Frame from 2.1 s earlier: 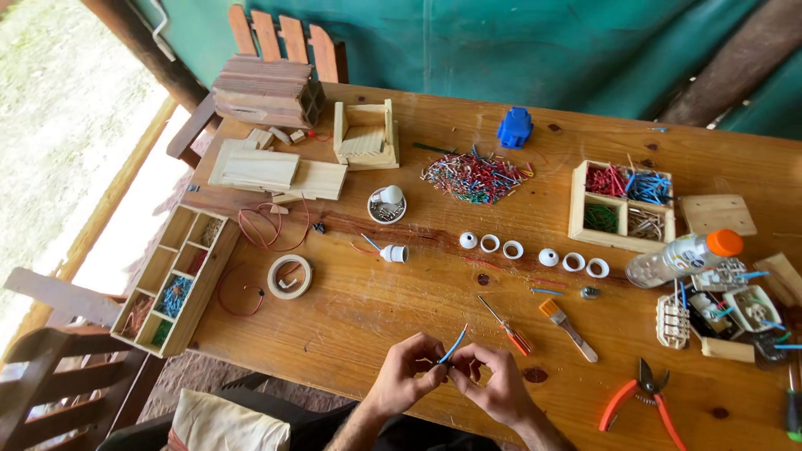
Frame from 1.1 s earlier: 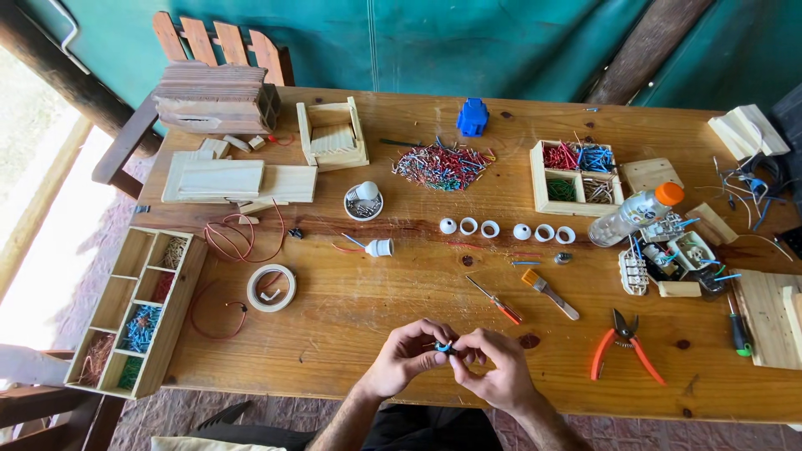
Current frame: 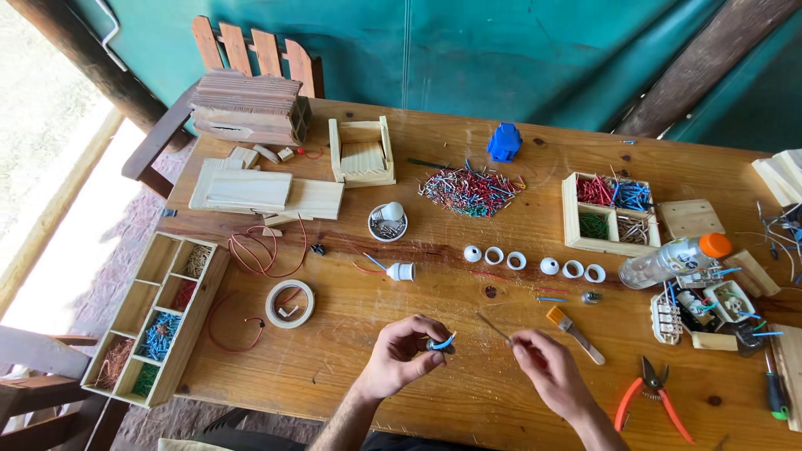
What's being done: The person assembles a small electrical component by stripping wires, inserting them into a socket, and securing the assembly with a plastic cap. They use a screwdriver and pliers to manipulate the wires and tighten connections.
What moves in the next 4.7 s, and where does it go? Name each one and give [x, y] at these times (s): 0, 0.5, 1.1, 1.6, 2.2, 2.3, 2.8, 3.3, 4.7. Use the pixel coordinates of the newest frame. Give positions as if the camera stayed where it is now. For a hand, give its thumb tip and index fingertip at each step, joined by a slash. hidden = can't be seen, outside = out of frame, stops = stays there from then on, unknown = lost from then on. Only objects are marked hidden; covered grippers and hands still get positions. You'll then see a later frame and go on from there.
small black lamp socket core: [437, 346] [437, 363] [442, 382] [432, 392] [433, 386] [436, 381] [449, 368] [454, 363] [410, 353]
short blue wire: [444, 343] [438, 364] [442, 384] [437, 399] [440, 392] [444, 386] [456, 370] [459, 365] [408, 335]
red-handled screwdriver: [509, 340] [508, 396] [509, 415] [503, 423] [500, 420] [504, 416] [520, 406] [525, 395] [509, 355]
left hand: [442, 357]/[441, 342] [436, 370]/[442, 360] [442, 393]/[447, 379] [436, 404]/[439, 389] [438, 399]/[440, 387] [441, 390]/[444, 380] [452, 380]/[457, 369] [456, 372]/[461, 363] [411, 355]/[407, 348]
right hand: [516, 349]/[509, 347] [511, 402]/[511, 410] [510, 423]/[513, 423] [494, 430]/[509, 415] [492, 414]/[500, 418] [493, 417]/[503, 406] [501, 399]/[507, 411] [511, 390]/[509, 404] [486, 293]/[492, 279]

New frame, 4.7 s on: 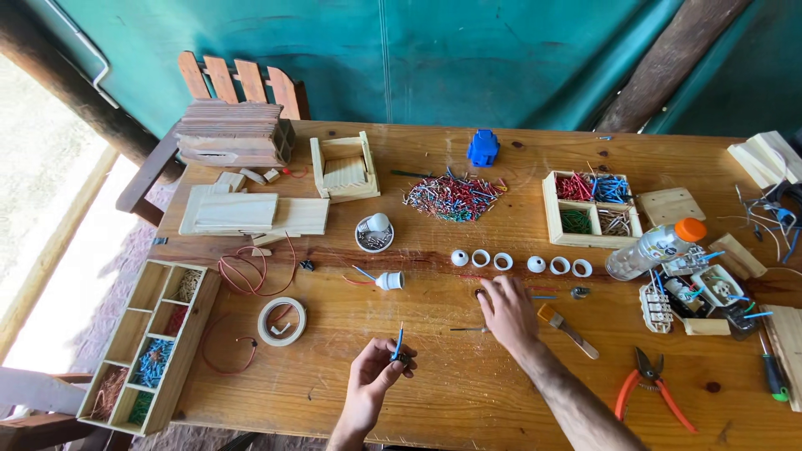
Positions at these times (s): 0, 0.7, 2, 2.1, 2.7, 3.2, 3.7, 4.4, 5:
small black lamp socket core: [401, 360] [404, 360] [432, 368] [434, 371] [439, 385] [441, 389] [443, 387] [448, 384] [440, 375]
short blue wire: [399, 342] [394, 342] [422, 358] [428, 359] [452, 388] [459, 390] [467, 380] [468, 366] [451, 351]
short red wire: [477, 279] [475, 307] [509, 371] [507, 371] [506, 393] [506, 393] [490, 404] [493, 367] [468, 367]
left hand: [402, 361]/[399, 355] [424, 363]/[422, 356] [439, 375]/[438, 364] [442, 380]/[440, 371] [447, 398]/[442, 382] [451, 399]/[446, 383] [459, 395]/[453, 380] [459, 400]/[456, 376] [451, 387]/[444, 372]
right hand: [477, 296]/[482, 282] [470, 322]/[459, 306] [497, 377]/[483, 373] [491, 379]/[482, 374] [478, 394]/[480, 385] [476, 394]/[478, 387] [463, 397]/[470, 390] [465, 376]/[465, 374] [453, 376]/[453, 370]

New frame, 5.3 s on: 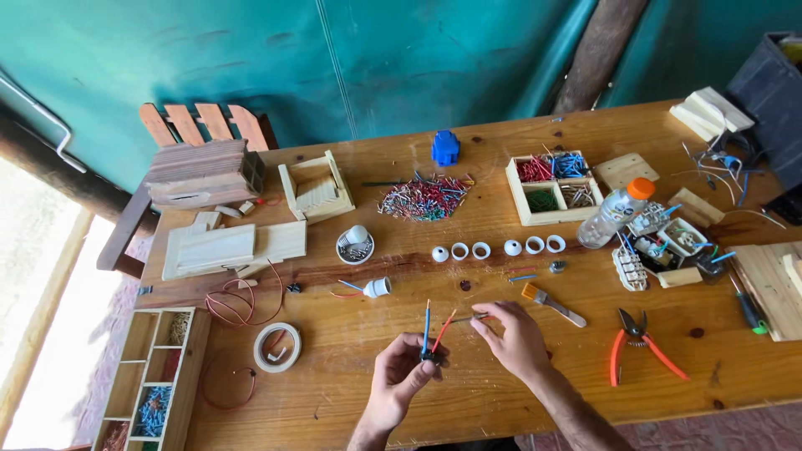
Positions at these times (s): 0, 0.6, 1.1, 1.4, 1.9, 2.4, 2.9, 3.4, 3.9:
small black lamp socket core: [430, 357] [418, 346] [420, 354] [421, 356] [426, 366] [433, 346] [442, 342] [438, 340] [435, 340]
short blue wire: [427, 328] [403, 317] [410, 328] [412, 334] [419, 348] [427, 337] [436, 328] stops
red-handled screwdriver: [480, 317] [471, 323] [487, 350] [500, 359] [493, 367] [500, 356] stops
short red wire: [444, 331] [416, 315] [423, 336] [428, 343] [436, 359] [442, 347] [451, 339] [453, 342] [453, 347]
left hand: [434, 364]/[433, 350] [423, 357]/[423, 338] [423, 371]/[422, 345] [428, 379]/[429, 349] [432, 384]/[437, 358] [444, 358]/[445, 340] [454, 355]/[457, 335] [449, 348]/[452, 331] [449, 351]/[448, 333]
right hand: [472, 324]/[470, 309] [475, 329]/[476, 322] [491, 360]/[482, 350] [504, 371]/[502, 351] [493, 378]/[493, 360] [500, 367]/[507, 349] [502, 366]/[511, 352] [497, 366]/[508, 351] [499, 361]/[498, 347]

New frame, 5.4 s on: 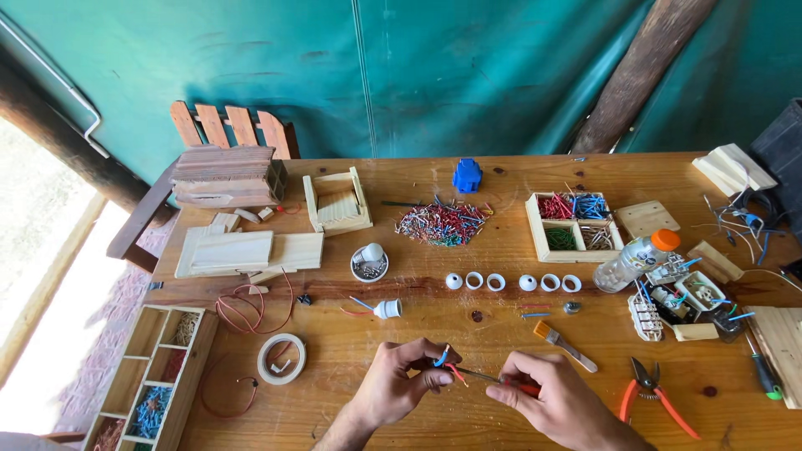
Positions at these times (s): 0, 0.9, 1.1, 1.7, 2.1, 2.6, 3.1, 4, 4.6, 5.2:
short blue wire: [442, 357] [441, 359] [442, 363] [449, 358] [452, 363] [452, 365] [457, 363] [465, 368] [467, 363] [459, 361]
red-handled screwdriver: [504, 382] [494, 391] [499, 395] [507, 394] [503, 397] [500, 399] [495, 400] [506, 401] [501, 403] [489, 402]
short red wire: [457, 373] [457, 373] [457, 381] [465, 372] [469, 380] [470, 381] [478, 380] [489, 383] [486, 379] [477, 377]
left hand: [454, 378]/[451, 363] [438, 383]/[434, 379] [440, 384]/[444, 369] [455, 390]/[457, 373] [438, 382]/[448, 373] [438, 385]/[446, 374] [441, 381]/[443, 372] [449, 379]/[449, 370] [448, 382]/[455, 379] [440, 384]/[442, 378]
right hand: [485, 390]/[509, 392] [488, 401]/[487, 380] [490, 405]/[497, 386] [496, 399]/[511, 393] [493, 410]/[516, 400] [497, 400]/[505, 382] [496, 399]/[490, 432] [501, 403]/[468, 394] [501, 413]/[500, 397] [491, 402]/[476, 395]

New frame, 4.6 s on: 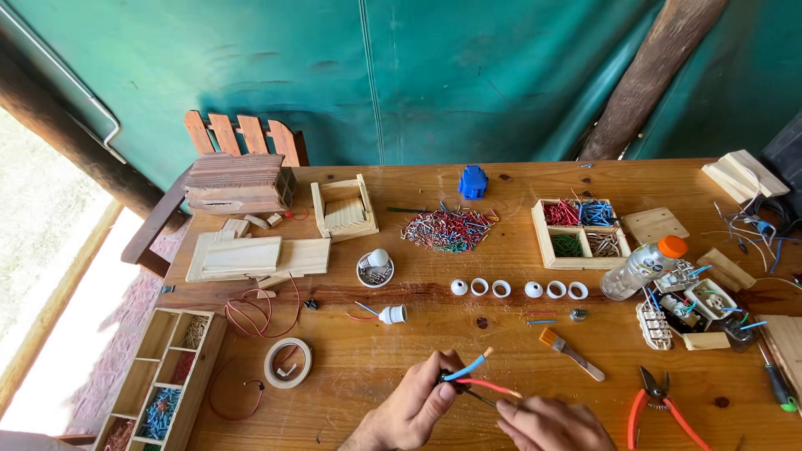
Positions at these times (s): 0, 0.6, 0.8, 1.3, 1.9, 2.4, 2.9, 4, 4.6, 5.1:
small black lamp socket core: [451, 381] [440, 380] [436, 379] [429, 378] [427, 372] [427, 377] [425, 383] [427, 385] [427, 385] [428, 351]
short blue wire: [469, 368] [461, 367] [456, 365] [448, 363] [441, 354] [448, 363] [441, 365] [442, 371] [441, 370] [437, 327]
red-handled screwdriver: [504, 410] [493, 409] [492, 412] [481, 412] [471, 402] [482, 420] [472, 416] [474, 422] [476, 419] [506, 360]
short red wire: [487, 385] [479, 383] [473, 379] [466, 378] [458, 368] [466, 379] [459, 382] [460, 389] [458, 389] [457, 331]
left hand: [449, 387]/[456, 384] [441, 390]/[444, 384] [432, 386]/[440, 385] [425, 385]/[430, 382] [420, 374]/[426, 375] [423, 380]/[428, 377] [421, 390]/[425, 386] [423, 389]/[429, 385] [423, 387]/[429, 386] [432, 354]/[441, 350]
right hand: [504, 420]/[502, 404] [494, 409]/[480, 402] [484, 422]/[475, 396] [485, 409]/[464, 402] [468, 411]/[457, 398] [469, 427]/[457, 401] [464, 414]/[467, 412] [461, 407]/[455, 400] [459, 407]/[457, 404] [497, 367]/[499, 366]

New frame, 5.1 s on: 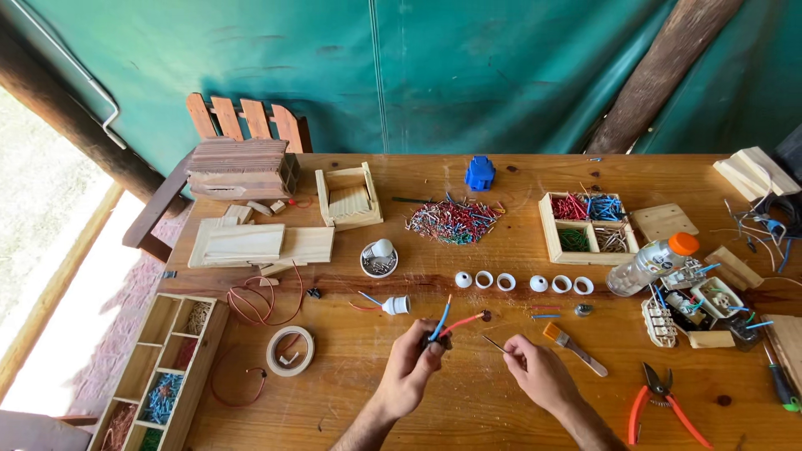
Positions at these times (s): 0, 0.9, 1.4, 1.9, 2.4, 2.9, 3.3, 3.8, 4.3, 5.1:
small black lamp socket core: [434, 342] [445, 358] [448, 360] [440, 355] [447, 354] [454, 367] [458, 377] [471, 367] [479, 371] [425, 352]
short blue wire: [442, 318] [465, 341] [477, 345] [471, 342] [463, 327] [464, 334] [462, 332] [447, 340] [448, 355] [426, 328]
short red wire: [462, 323] [484, 345] [499, 352] [497, 345] [484, 329] [482, 337] [470, 339] [453, 328] [452, 345] [437, 326]
left hand: [437, 345]/[446, 342] [453, 362]/[451, 356] [460, 362]/[455, 356] [453, 355]/[450, 355] [448, 352]/[447, 348] [461, 360]/[460, 351] [462, 350]/[459, 345] [444, 337]/[441, 328] [443, 353]/[438, 338] [436, 338]/[432, 357]
right hand: [500, 360]/[502, 358] [479, 347]/[469, 347] [477, 345]/[471, 340] [475, 338]/[472, 338] [493, 328]/[484, 321] [486, 338]/[483, 332] [475, 348]/[473, 331] [463, 379]/[466, 360] [475, 382]/[474, 365] [465, 291]/[464, 270]

